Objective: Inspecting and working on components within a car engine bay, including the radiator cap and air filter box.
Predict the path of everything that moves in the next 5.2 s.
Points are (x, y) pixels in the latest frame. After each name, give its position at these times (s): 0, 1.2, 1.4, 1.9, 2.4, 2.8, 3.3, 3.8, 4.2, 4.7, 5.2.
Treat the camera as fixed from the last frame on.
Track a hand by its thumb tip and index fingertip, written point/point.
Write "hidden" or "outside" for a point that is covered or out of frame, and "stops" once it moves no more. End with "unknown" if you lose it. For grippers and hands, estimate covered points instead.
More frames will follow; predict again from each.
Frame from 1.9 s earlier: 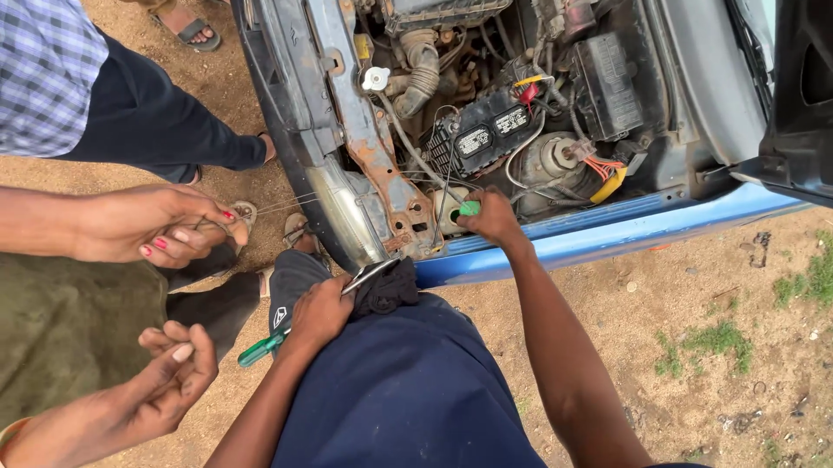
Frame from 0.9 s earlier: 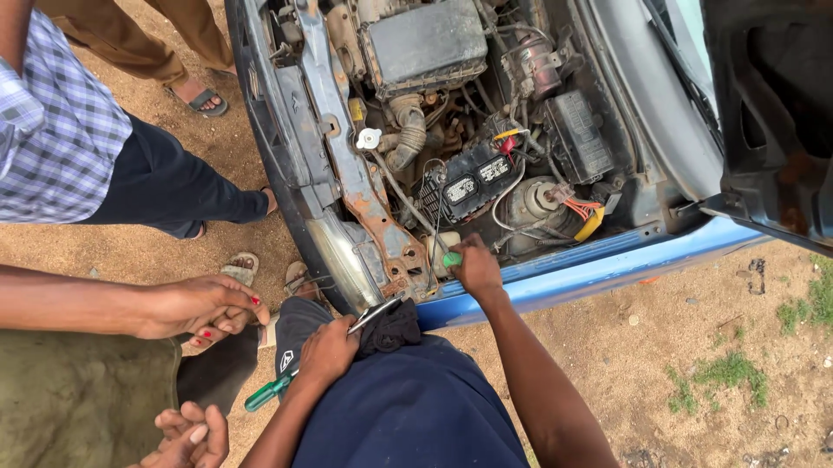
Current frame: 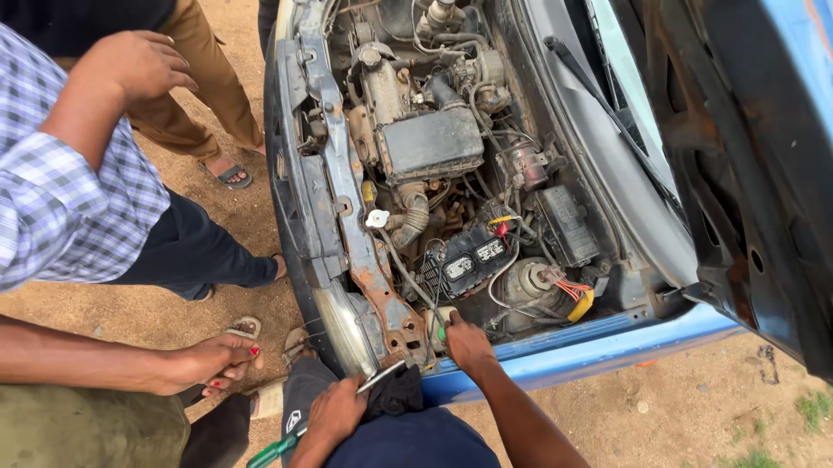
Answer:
long green-handled screwdriver: (328, 411) (355, 388) (362, 397) (362, 399) (364, 396) (388, 376) (401, 365) (383, 375) (355, 388) (350, 395) (359, 381)
left hand: (364, 390)/(364, 382) (380, 372)/(376, 388) (385, 377)/(380, 401) (396, 381)/(384, 397) (394, 382)/(386, 390) (395, 384)/(386, 397) (389, 383)/(379, 393) (377, 394)/(366, 405) (356, 405)/(348, 415) (352, 407)/(348, 416) (356, 404)/(353, 404)
right hand: (451, 340)/(453, 335) (400, 411)/(412, 408) (393, 416)/(408, 412) (401, 384)/(407, 408) (404, 358)/(393, 370) (434, 333)/(422, 350) (461, 324)/(442, 337) (437, 332)/(419, 349) (394, 348)/(392, 336) (387, 327)/(388, 326) (377, 337)/(372, 325)

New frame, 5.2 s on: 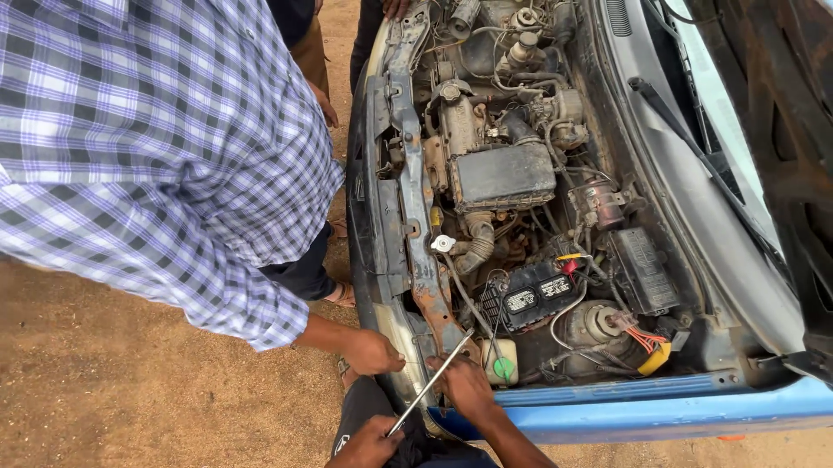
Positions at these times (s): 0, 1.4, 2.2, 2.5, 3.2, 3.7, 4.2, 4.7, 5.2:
long green-handled screwdriver: (407, 412) (410, 402) (430, 404) (456, 396) (523, 424) (496, 448) (488, 466) (477, 457) (487, 455)
small silver wrench: hidden hidden hidden (429, 418) (413, 427) (421, 431) (418, 447) (413, 451) (410, 439)
left hand: (403, 436)/(399, 436) (407, 417)/(395, 428) (423, 420)/(418, 425) (423, 432)/(415, 438) (418, 436)/(404, 448) (423, 439)/(417, 443) (420, 455)/(414, 458) (411, 460)/(405, 464) (413, 450)/(410, 448)
right hand: (434, 372)/(428, 358) (458, 364)/(459, 359) (448, 388)/(435, 395) (457, 389)/(444, 399) (513, 392)/(502, 384) (480, 423)/(473, 407) (472, 436)/(465, 418) (456, 421)/(448, 406) (471, 427)/(461, 410)

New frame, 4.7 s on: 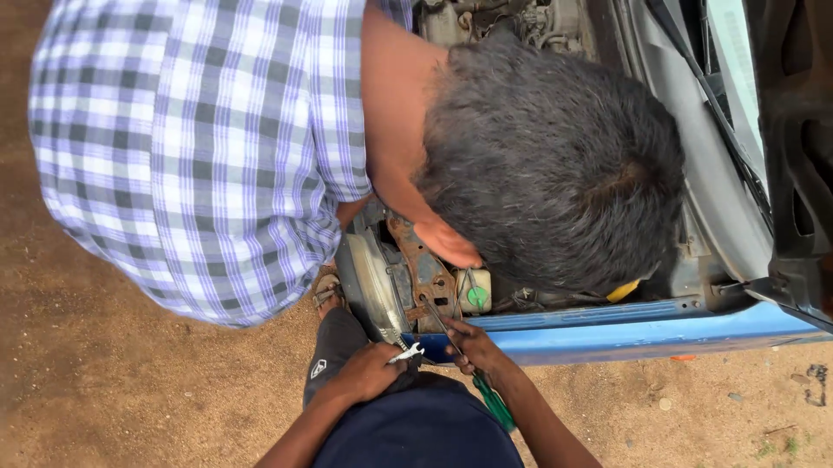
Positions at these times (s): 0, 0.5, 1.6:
long green-handled screwdriver: (469, 364) (479, 362) (441, 357)
left hand: (401, 363)/(396, 366) (404, 353)/(402, 352) (356, 408)/(344, 409)
right hand: (450, 330)/(444, 317) (465, 336)/(456, 321) (433, 348)/(430, 334)

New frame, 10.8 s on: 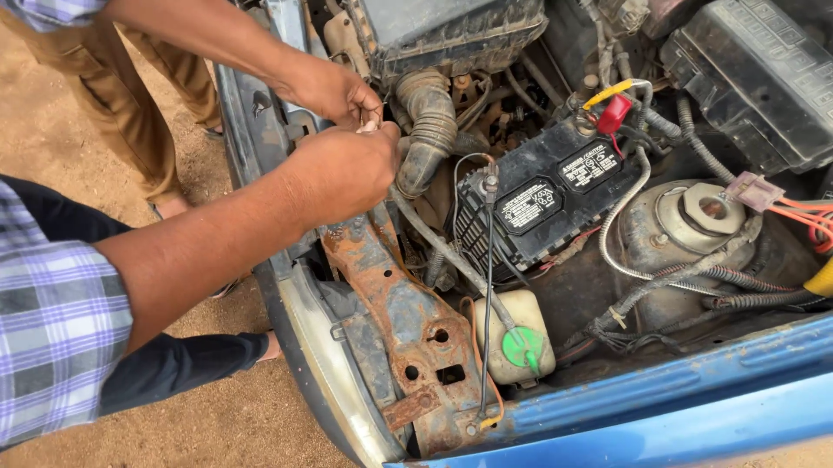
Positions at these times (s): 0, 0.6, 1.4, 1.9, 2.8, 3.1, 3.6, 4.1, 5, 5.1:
left hand: (352, 187)/(348, 173) (364, 200)/(361, 187) (362, 224)/(363, 212) (363, 185)/(353, 183) (392, 137)/(389, 136) (349, 209)/(342, 199) (336, 202)/(323, 192) (339, 193)/(336, 183) (366, 210)/(344, 197) (359, 203)/(345, 184)

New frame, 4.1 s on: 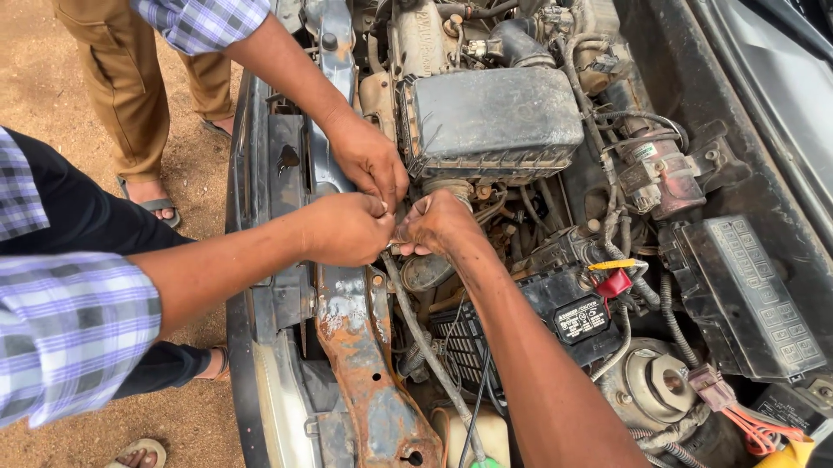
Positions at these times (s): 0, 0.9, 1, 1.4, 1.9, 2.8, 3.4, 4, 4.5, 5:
left hand: (352, 233)/(351, 222) (371, 252)/(353, 235) (366, 243)/(359, 224) (362, 242)/(361, 236) (388, 229)/(376, 226) (317, 252)/(307, 245) (352, 260)/(340, 260) (317, 285)/(340, 274) (358, 236)/(371, 239) (353, 243)/(359, 249)
right hand: (394, 234)/(407, 230) (392, 231)/(405, 230) (392, 232)/(405, 231) (391, 232)/(405, 231) (410, 221)/(407, 224) (385, 220)/(399, 220) (389, 222)/(403, 221) stops

